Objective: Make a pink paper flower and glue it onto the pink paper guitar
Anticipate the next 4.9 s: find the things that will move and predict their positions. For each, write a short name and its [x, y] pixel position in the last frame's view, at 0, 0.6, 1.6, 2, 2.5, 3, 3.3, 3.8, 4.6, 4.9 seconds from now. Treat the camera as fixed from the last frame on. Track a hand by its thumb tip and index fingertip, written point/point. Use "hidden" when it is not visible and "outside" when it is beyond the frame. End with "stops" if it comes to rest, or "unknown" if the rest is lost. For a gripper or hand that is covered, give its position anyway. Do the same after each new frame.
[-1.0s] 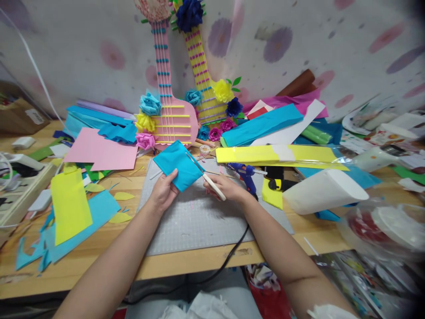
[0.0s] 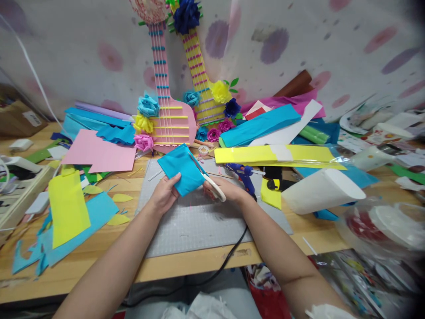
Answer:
left hand: [183, 173]/[185, 166] [182, 172]/[182, 166] [186, 176]/[187, 170] [186, 176]/[187, 170] [184, 175]/[187, 170] [185, 175]/[187, 170] [186, 176]/[188, 171] [187, 177]/[189, 172] stops

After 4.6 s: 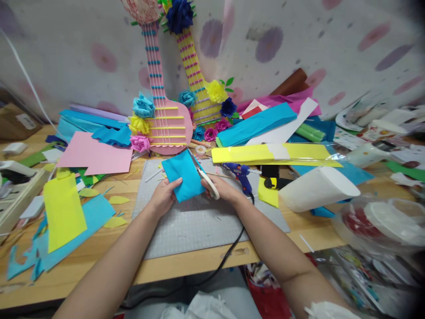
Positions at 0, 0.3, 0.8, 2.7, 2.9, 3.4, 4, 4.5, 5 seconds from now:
folded blue paper: [182, 175] [182, 175] [182, 176] [186, 182] [189, 168] [182, 168] [161, 166] stops
white-handled scissors: [204, 176] [204, 176] [204, 175] [220, 165] [224, 163] [219, 164] [206, 178] [202, 188] [199, 193]
right hand: [199, 184]/[204, 186] [198, 184]/[204, 186] [197, 182]/[204, 185] [203, 176]/[208, 170] [206, 169]/[212, 166] [201, 169]/[207, 168] [203, 180]/[200, 190] [211, 186]/[202, 211] [202, 190]/[200, 215]

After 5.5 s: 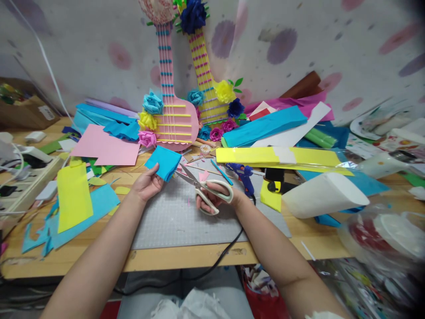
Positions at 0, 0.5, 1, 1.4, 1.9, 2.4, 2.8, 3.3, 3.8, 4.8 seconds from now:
folded blue paper: [163, 162] [163, 163] [166, 163] [168, 164] [169, 164] [168, 165] [168, 165] [176, 170] [175, 169] [181, 173]
white-handled scissors: [202, 186] [203, 185] [204, 183] [203, 181] stops
left hand: [158, 166]/[163, 161] [158, 166]/[164, 162] [159, 166]/[164, 160] [164, 168]/[166, 159] [165, 167]/[168, 159] [165, 167]/[166, 160] [166, 168]/[167, 161] [176, 173]/[178, 170] [175, 172]/[178, 169] [181, 175]/[182, 173]
right hand: [205, 182]/[200, 209] [209, 181]/[201, 208] [208, 178]/[200, 206] [215, 173]/[196, 202] [213, 172]/[203, 194] [208, 176]/[204, 193] [209, 175]/[204, 194] [211, 174]/[199, 195] [207, 174]/[203, 193] [211, 169]/[200, 193]

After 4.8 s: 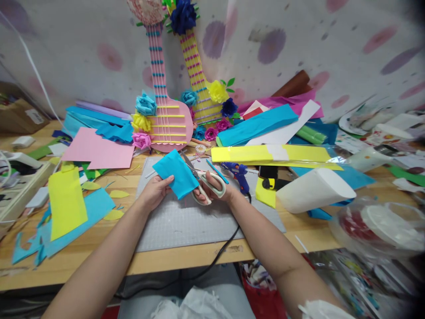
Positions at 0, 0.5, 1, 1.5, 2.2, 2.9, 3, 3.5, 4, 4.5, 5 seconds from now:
folded blue paper: [176, 174] [177, 174] [177, 174] [177, 174] [175, 171] [180, 171] [177, 171] [160, 164] [160, 165] [159, 164] [159, 162]
white-handled scissors: [200, 178] [201, 178] [200, 177] [200, 177] [203, 165] [208, 163] [205, 163] [196, 182] stops
left hand: [176, 177]/[178, 174] [177, 177]/[179, 174] [177, 176]/[178, 174] [176, 177]/[178, 173] [167, 179]/[174, 167] [176, 174]/[179, 170] [173, 175]/[176, 169] [157, 171]/[158, 166] [157, 171]/[158, 167] [156, 170]/[156, 163] [157, 168]/[158, 161]
right hand: [206, 169]/[196, 193] [211, 172]/[197, 194] [207, 175]/[201, 193] [208, 175]/[202, 191] [195, 171]/[194, 177] [189, 175]/[197, 173] [191, 172]/[195, 175] [205, 180]/[192, 206] [203, 178]/[192, 204] [202, 175]/[193, 204] [211, 174]/[193, 205]

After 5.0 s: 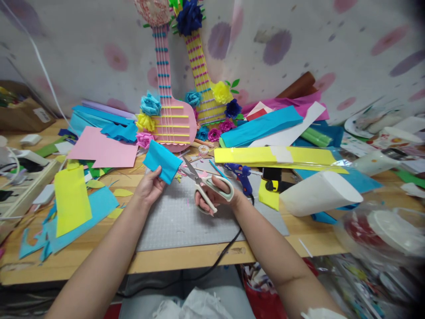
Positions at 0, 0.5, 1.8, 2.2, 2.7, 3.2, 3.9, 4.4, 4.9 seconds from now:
folded blue paper: [163, 161] [165, 161] [166, 162] [173, 166] [173, 165] [162, 178] [171, 171] [178, 174] [181, 175]
white-handled scissors: [203, 183] [202, 181] [203, 180] [202, 179] [204, 174] [204, 170] [204, 167] [209, 172] [209, 172]
left hand: [161, 168]/[162, 160] [163, 168]/[164, 160] [165, 168]/[166, 163] [174, 172]/[174, 169] [174, 171]/[174, 168] [166, 171]/[176, 170] [171, 174]/[169, 173] [178, 179]/[175, 178] [161, 164]/[170, 167]
right hand: [215, 174]/[196, 205] [216, 176]/[199, 202] [214, 175]/[205, 198] [214, 175]/[201, 197] [215, 172]/[203, 189] [200, 178]/[206, 180] [206, 177]/[211, 172] [184, 176]/[188, 166] [184, 176]/[183, 169]

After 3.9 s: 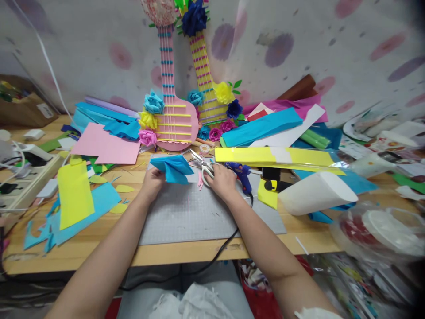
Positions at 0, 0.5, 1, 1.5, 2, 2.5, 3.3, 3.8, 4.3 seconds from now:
folded blue paper: [173, 168] [180, 172] [183, 172] [171, 173] [154, 169] [160, 165] [148, 162] [148, 162] [153, 163]
white-handled scissors: [205, 166] [210, 170] [210, 170] [210, 170] [210, 170] [210, 170] [202, 167] [201, 164] [189, 175]
left hand: [173, 171]/[171, 170] [180, 176]/[176, 175] [163, 161]/[172, 164] [168, 166]/[166, 162] [149, 164]/[144, 157] [160, 164]/[160, 159] [155, 165]/[152, 161] [153, 163]/[150, 155] [158, 165]/[158, 157]
right hand: [206, 175]/[212, 171] [186, 173]/[190, 164] [185, 173]/[185, 166] [180, 174]/[184, 170] [168, 172]/[172, 165] [174, 169]/[180, 163] [207, 175]/[210, 168] [204, 172]/[207, 164] [189, 185]/[196, 178]

